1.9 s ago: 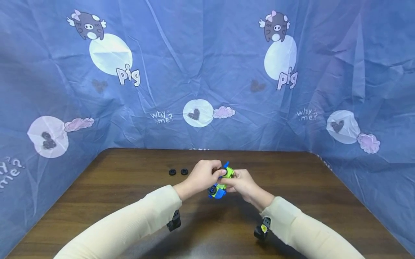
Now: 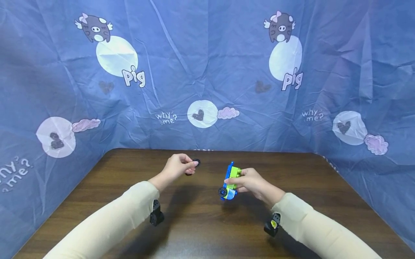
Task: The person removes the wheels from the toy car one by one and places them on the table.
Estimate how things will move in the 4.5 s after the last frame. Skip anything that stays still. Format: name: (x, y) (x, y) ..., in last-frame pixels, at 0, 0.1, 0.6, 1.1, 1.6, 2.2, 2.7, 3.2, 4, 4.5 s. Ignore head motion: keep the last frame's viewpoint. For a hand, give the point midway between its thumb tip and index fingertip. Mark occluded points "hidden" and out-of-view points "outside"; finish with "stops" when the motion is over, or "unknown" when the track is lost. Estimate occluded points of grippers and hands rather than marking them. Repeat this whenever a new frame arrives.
black toy wheel: (196, 163) (193, 162) (176, 162) (170, 167) (163, 171) stops
left hand: (194, 162) (191, 162) (176, 161) (168, 166) (162, 168) (163, 169) (165, 165) (192, 165) (221, 173) (225, 179)

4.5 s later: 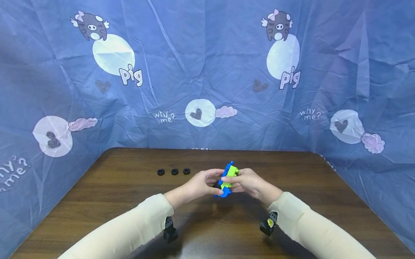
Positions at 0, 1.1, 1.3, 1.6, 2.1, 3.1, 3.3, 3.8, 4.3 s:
left hand: (223, 178) (221, 180) (216, 184) (215, 184) (215, 186) (216, 186) (216, 186) (218, 189) (220, 189)

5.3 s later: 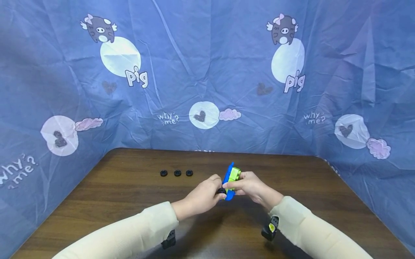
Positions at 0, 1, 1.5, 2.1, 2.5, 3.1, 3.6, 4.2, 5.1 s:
black toy wheel: (221, 192) (223, 196) (224, 197) (224, 197) (224, 198) (222, 192) (222, 191) (220, 183) (194, 179)
left hand: (223, 190) (224, 195) (226, 196) (225, 196) (226, 196) (221, 194) (220, 192) (218, 186) (192, 180)

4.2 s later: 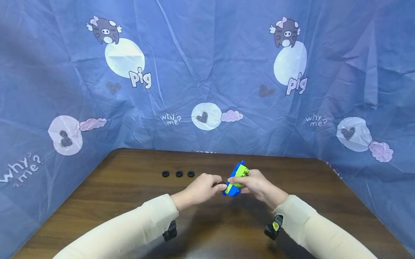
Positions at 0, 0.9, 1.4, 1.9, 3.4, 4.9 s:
blue and green toy car: (236, 179) (240, 183) (242, 183) (243, 189) (236, 185) (238, 172)
black toy wheel: (222, 184) (196, 180) (172, 172) (160, 172) (155, 172) (155, 172)
left hand: (220, 186) (194, 181) (172, 174) (159, 173) (152, 173) (200, 172)
right hand: (228, 177) (231, 178) (234, 179) (234, 185) (232, 179) (236, 166)

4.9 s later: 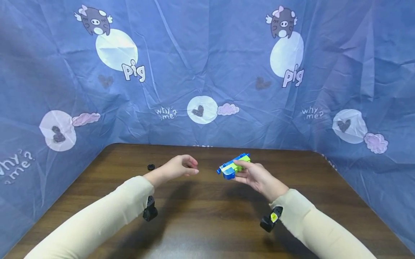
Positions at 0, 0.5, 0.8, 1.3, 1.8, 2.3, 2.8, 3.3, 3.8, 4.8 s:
blue and green toy car: (234, 166) (231, 165) (228, 166) (223, 164) (225, 164) (225, 162) (224, 161) (223, 166) stops
left hand: (196, 166) (212, 168) (214, 167) (207, 163) (207, 164) (208, 160) (208, 159) (209, 163) stops

